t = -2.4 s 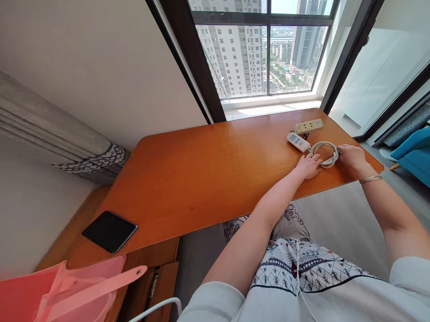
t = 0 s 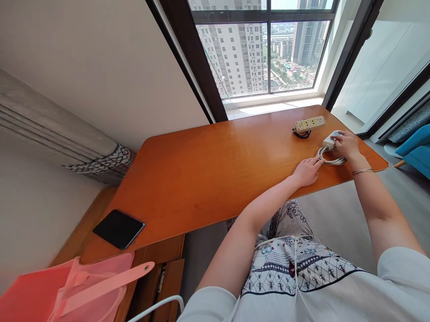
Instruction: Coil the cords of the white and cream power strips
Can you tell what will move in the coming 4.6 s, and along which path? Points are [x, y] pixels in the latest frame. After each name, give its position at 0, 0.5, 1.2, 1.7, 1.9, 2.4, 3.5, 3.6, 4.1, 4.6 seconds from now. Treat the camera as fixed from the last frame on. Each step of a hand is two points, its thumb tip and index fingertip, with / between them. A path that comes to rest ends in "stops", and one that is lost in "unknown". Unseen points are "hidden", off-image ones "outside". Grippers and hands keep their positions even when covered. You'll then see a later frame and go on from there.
white power strip with white cord: [332, 140] [327, 139] [320, 137] [320, 137] [320, 137] [320, 137] [320, 137] [320, 137] [308, 143] [270, 154]
left hand: [316, 173]/[324, 160] [306, 172]/[316, 161] [274, 168]/[279, 163] [270, 168]/[274, 164] [269, 168]/[273, 164] [265, 167]/[270, 163] [265, 167]/[269, 164] [265, 167]/[269, 164] [269, 167]/[272, 165] [281, 176]/[281, 170]
right hand: [335, 139]/[331, 137] [326, 137]/[327, 137] [310, 149]/[308, 144] [328, 129]/[329, 125] [319, 133]/[314, 137] [280, 189]/[276, 185] [299, 174]/[293, 166] [318, 165]/[315, 154] [313, 163]/[313, 158] [305, 151]/[304, 153]

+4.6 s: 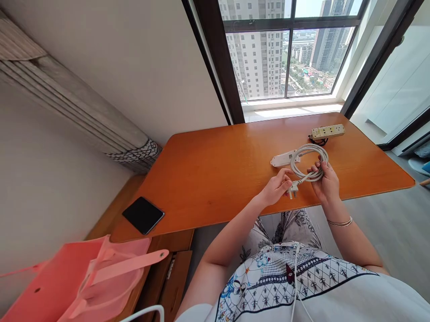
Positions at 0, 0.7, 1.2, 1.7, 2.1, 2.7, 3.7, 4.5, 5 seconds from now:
white power strip with white cord: [285, 159] [285, 158] [302, 155] [308, 156] [309, 156] [372, 166] [337, 162] [382, 164] [378, 168]
left hand: [295, 182]/[294, 176] [287, 176]/[291, 170] [270, 177]/[274, 171] [293, 197]/[294, 187] [239, 163]/[244, 170] unknown
right hand: [322, 159]/[320, 161] [309, 172]/[304, 181] [359, 151]/[345, 157] [289, 184]/[284, 179] [303, 168]/[294, 162] [344, 151]/[346, 156] [323, 170]/[311, 170] [346, 151]/[341, 150] [320, 137]/[319, 129]

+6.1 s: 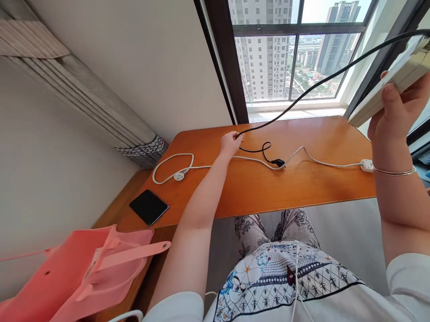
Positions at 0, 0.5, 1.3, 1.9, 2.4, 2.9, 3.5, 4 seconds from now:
white power strip with white cord: [371, 166] [371, 166] [371, 166] [371, 166] [380, 171] [345, 173] [304, 172] [262, 180]
cream power strip with black cord: [393, 82] [382, 119] [370, 156] [366, 155] [365, 158] [332, 156] [288, 156] [255, 157]
left hand: [243, 133]/[241, 137] [224, 143]/[222, 143] [216, 143]/[219, 143] [236, 169]/[244, 153] [234, 153]/[234, 155] [248, 150]/[242, 157] [278, 133]/[272, 143] [250, 136]/[245, 141]
right hand: [380, 94]/[413, 53] [363, 125]/[387, 104] [360, 161]/[356, 151] [302, 172]/[297, 147] [292, 167]/[294, 169] [345, 50]/[350, 52] [297, 14]/[290, 13] [358, 44]/[366, 72]

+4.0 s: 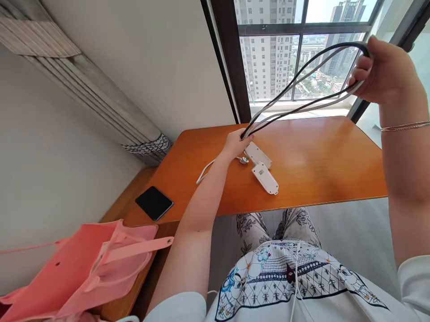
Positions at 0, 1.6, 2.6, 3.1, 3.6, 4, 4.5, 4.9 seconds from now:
white power strip with white cord: [265, 178] [258, 191] [247, 171] [252, 175] [267, 182] [264, 184] [270, 184] [269, 204]
cream power strip with black cord: [258, 156] [273, 193] [259, 167] [265, 160] [279, 164] [278, 167] [284, 165] [293, 175]
left hand: [254, 135]/[249, 140] [251, 96]/[256, 126] [247, 116]/[246, 107] [268, 125]/[268, 119] [271, 133]/[271, 131] [276, 135]/[269, 137] [270, 132]/[262, 128] unknown
right hand: [364, 44]/[372, 71] [267, 135]/[266, 134] [277, 177]/[274, 176] [267, 150]/[270, 129] [275, 137]/[271, 136] [273, 147]/[269, 132] [269, 143]/[266, 140] [266, 143]/[264, 145]

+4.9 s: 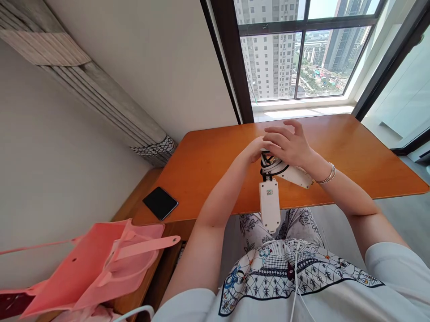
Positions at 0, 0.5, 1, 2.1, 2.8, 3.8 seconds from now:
white power strip with white cord: [270, 205] [274, 194] [274, 175] [262, 175] [250, 182] hidden
cream power strip with black cord: [294, 175] [291, 172] [290, 159] [289, 168] [272, 176] hidden
right hand: [266, 144]/[264, 145] [271, 124]/[273, 119] [293, 105]/[298, 100] [310, 135]/[297, 130] [270, 153]/[264, 152] [271, 161]/[269, 157]

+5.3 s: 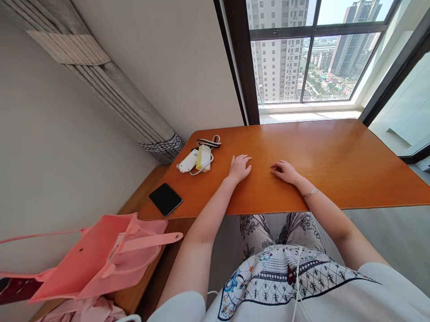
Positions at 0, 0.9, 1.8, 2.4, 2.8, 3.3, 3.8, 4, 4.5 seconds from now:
white power strip with white cord: [189, 162] [189, 162] [189, 162] [189, 162] [189, 162] [193, 156] [202, 156] hidden hidden
cream power strip with black cord: [204, 158] [204, 158] [204, 158] [204, 158] [204, 158] [204, 158] [209, 157] [232, 155] [257, 168]
left hand: [249, 166]/[252, 159] [267, 170]/[269, 165] [267, 172]/[269, 166] [268, 171]/[270, 165] [255, 160]/[256, 151] [207, 159]/[186, 155] [218, 159]/[204, 155] [235, 159]/[228, 156] [254, 173]/[255, 166]
right hand: [273, 172]/[270, 169] [273, 173]/[272, 171] [273, 175]/[272, 172] [273, 175]/[272, 172] [273, 175]/[271, 172] [272, 175]/[271, 173] [272, 174]/[270, 171] [272, 167]/[272, 154] [284, 158]/[281, 144]

